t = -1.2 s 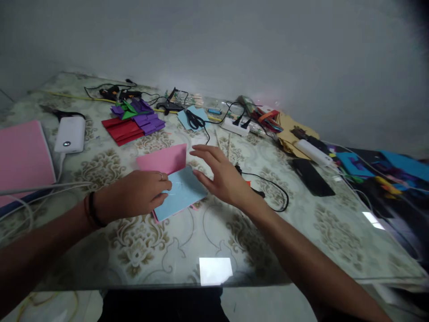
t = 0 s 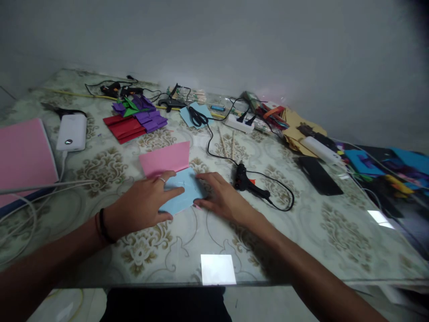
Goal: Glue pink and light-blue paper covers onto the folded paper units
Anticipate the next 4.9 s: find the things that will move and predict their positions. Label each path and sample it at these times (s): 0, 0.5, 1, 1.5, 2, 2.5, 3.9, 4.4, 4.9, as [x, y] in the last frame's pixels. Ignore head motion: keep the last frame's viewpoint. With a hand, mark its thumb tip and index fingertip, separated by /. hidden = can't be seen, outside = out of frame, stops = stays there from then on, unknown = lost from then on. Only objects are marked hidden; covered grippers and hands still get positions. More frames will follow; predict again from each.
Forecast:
left hand: [169, 214]/[180, 191] [172, 214]/[187, 197] [172, 215]/[186, 198] [171, 215]/[186, 198] [170, 211]/[186, 200] [166, 207]/[179, 205] [151, 181]/[151, 183] [153, 179]/[158, 177] [167, 194]/[172, 181]
right hand: [196, 201]/[193, 179] [195, 201]/[192, 179] [195, 170]/[191, 152] [190, 167]/[186, 169] [199, 184]/[193, 185] [199, 186]/[192, 187] [201, 194]/[194, 191] [196, 203]/[193, 192] [196, 203]/[193, 192]

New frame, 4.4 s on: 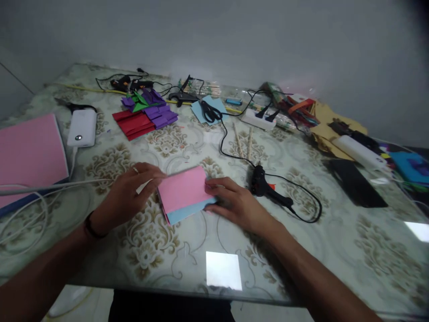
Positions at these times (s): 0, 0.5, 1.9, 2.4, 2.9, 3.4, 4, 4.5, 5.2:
folded paper booklet with pink and light-blue covers: [186, 194] [186, 194] [187, 192] [185, 191] [173, 185] [189, 205] [195, 218] [198, 223] [207, 210]
left hand: [160, 180]/[165, 178] [175, 195]/[181, 181] [181, 197]/[189, 182] [188, 194]/[185, 180] unknown
right hand: [206, 208]/[203, 195] [205, 207]/[203, 195] [206, 196]/[205, 186] [204, 197]/[212, 169] [197, 225]/[199, 191] [203, 222]/[199, 208] [210, 223]/[197, 211] [218, 218]/[203, 204] [220, 214]/[207, 203]

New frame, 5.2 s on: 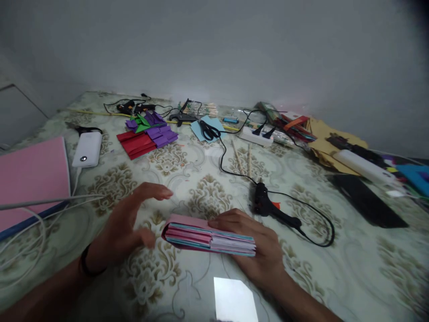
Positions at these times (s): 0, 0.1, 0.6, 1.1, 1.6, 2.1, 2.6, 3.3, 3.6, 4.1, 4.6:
folded paper booklet with pink and light-blue covers: [208, 237] [205, 237] [192, 251] [193, 267] [197, 259] [192, 243] [189, 229] [186, 207] [187, 203] [189, 231] [189, 238]
left hand: [156, 236]/[167, 202] [181, 278]/[178, 205] [181, 261]/[174, 245] [191, 284]/[197, 259] [197, 274]/[197, 253] [189, 251]/[196, 243] [191, 229]/[188, 222] [188, 224]/[183, 207] [187, 232]/[184, 204] [191, 238]/[187, 231] unknown
right hand: [222, 241]/[208, 229] [215, 242]/[206, 233] [202, 257]/[198, 246] [214, 281]/[204, 261] [214, 280]/[206, 256] [220, 264]/[219, 238] [202, 223]/[194, 226] [193, 239]/[193, 229] [194, 232]/[193, 223] [198, 240]/[188, 232] [204, 223]/[200, 242]

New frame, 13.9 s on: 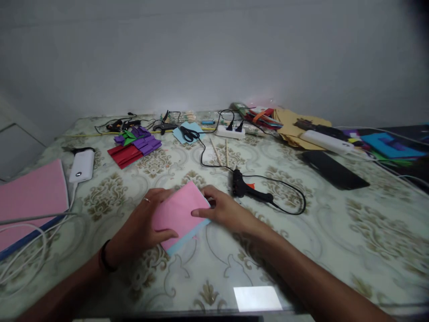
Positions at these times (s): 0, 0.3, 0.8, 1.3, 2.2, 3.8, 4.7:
folded paper booklet with pink and light-blue covers: [181, 216] [188, 186] [181, 192] [177, 208] [174, 213] [179, 197] [189, 211]
left hand: [173, 229]/[170, 189] [166, 201]/[162, 184] [165, 202]/[164, 193] [164, 211]/[161, 206] [161, 214]/[168, 207] [141, 192]/[162, 203] [172, 219]/[167, 183]
right hand: [190, 211]/[195, 203] [198, 192]/[199, 179] [191, 202]/[190, 193] [191, 208]/[193, 203] [194, 212]/[180, 203] [203, 188]/[192, 194] [203, 220]/[176, 198]

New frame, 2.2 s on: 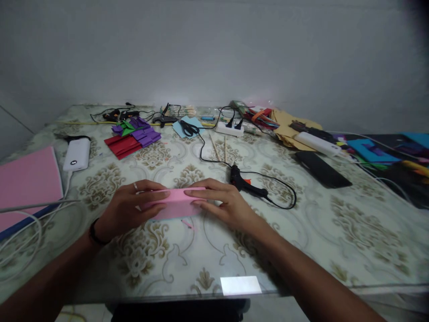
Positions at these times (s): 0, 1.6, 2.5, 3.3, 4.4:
folded paper booklet with pink and light-blue covers: [176, 202] [181, 187] [191, 200] [172, 214] [178, 222]
left hand: [162, 203]/[170, 197] [142, 181]/[163, 193] [173, 209]/[168, 174] [172, 220]/[174, 210] [175, 226]/[181, 217]
right hand: [196, 203]/[182, 193] [205, 180]/[193, 186] [207, 208]/[178, 188] [183, 219]/[178, 217] [192, 228]/[186, 220]

